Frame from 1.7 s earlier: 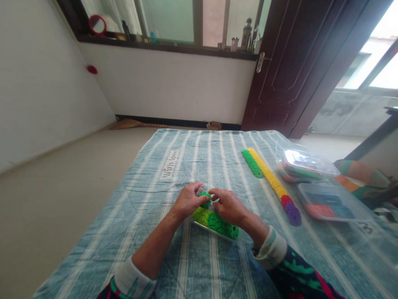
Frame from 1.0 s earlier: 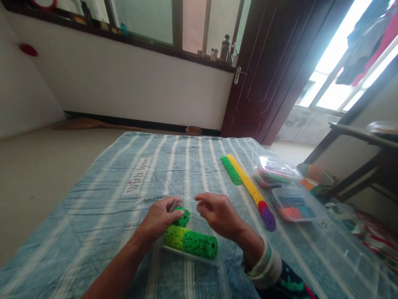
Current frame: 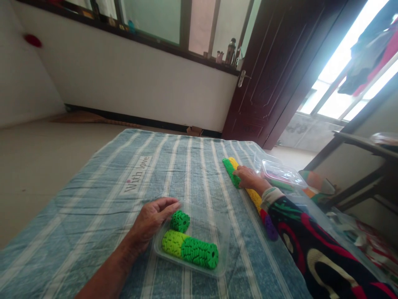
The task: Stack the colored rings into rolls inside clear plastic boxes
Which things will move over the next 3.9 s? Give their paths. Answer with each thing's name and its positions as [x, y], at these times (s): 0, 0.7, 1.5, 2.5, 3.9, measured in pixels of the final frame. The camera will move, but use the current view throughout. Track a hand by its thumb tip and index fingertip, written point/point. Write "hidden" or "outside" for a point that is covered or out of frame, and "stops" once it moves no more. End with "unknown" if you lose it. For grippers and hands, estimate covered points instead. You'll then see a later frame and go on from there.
small bunch of green rings: [237, 182] [236, 180] [191, 231] [190, 232] [191, 227]
small bunch of green rings: hidden hidden [233, 183] [233, 183] [235, 175]
left hand: [183, 205]/[181, 204] [183, 205]/[182, 205] [182, 215]/[184, 207] [186, 235]/[188, 201] [181, 205]/[182, 206]
right hand: [241, 186]/[235, 178] [240, 182]/[234, 179] [199, 225]/[193, 234] [191, 226]/[187, 228] [237, 181]/[233, 172]

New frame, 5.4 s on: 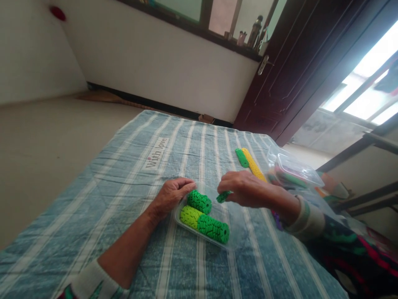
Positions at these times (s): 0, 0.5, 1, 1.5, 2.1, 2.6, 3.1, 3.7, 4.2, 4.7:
small bunch of green rings: [223, 197] [210, 210] [213, 211] stops
small bunch of green rings: hidden hidden hidden [245, 163] [245, 163] [243, 161] [243, 160] [234, 181] [220, 216] [221, 216]
right hand: [226, 197]/[225, 198] [210, 209]/[213, 212] [214, 205]/[214, 210] [229, 192]/[229, 194] [251, 165]/[247, 159] [245, 165]/[242, 158] [245, 165]/[243, 159] [235, 182]/[236, 179] [220, 210]/[221, 216] [220, 210]/[223, 216]

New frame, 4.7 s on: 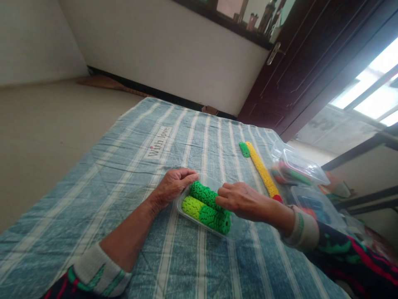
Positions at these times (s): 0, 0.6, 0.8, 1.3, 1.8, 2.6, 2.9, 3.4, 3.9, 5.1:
small bunch of green rings: hidden [246, 152] [246, 152] [246, 152] [245, 151] [244, 150] [242, 151] [228, 207] [229, 209] [224, 206]
right hand: [222, 202]/[224, 208] [241, 177]/[242, 181] [245, 170]/[246, 173] [254, 156]/[251, 155] [246, 155]/[244, 150] [247, 154]/[244, 151] [243, 154]/[242, 154] [230, 204]/[233, 211] [233, 201]/[230, 207] [226, 202]/[228, 205]

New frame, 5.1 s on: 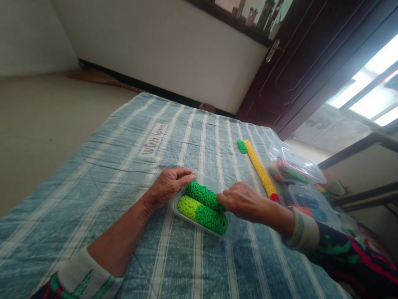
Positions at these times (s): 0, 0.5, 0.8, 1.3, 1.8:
short stack of green rings: [193, 189] [193, 189] [193, 189] [204, 190] hidden
small bunch of green rings: [221, 207] [218, 204] [219, 204] [218, 202] [218, 199]
left hand: [197, 177]/[196, 176] [197, 177]/[196, 176] [198, 177]/[197, 178] [209, 187]/[208, 182] [218, 201]/[213, 195]

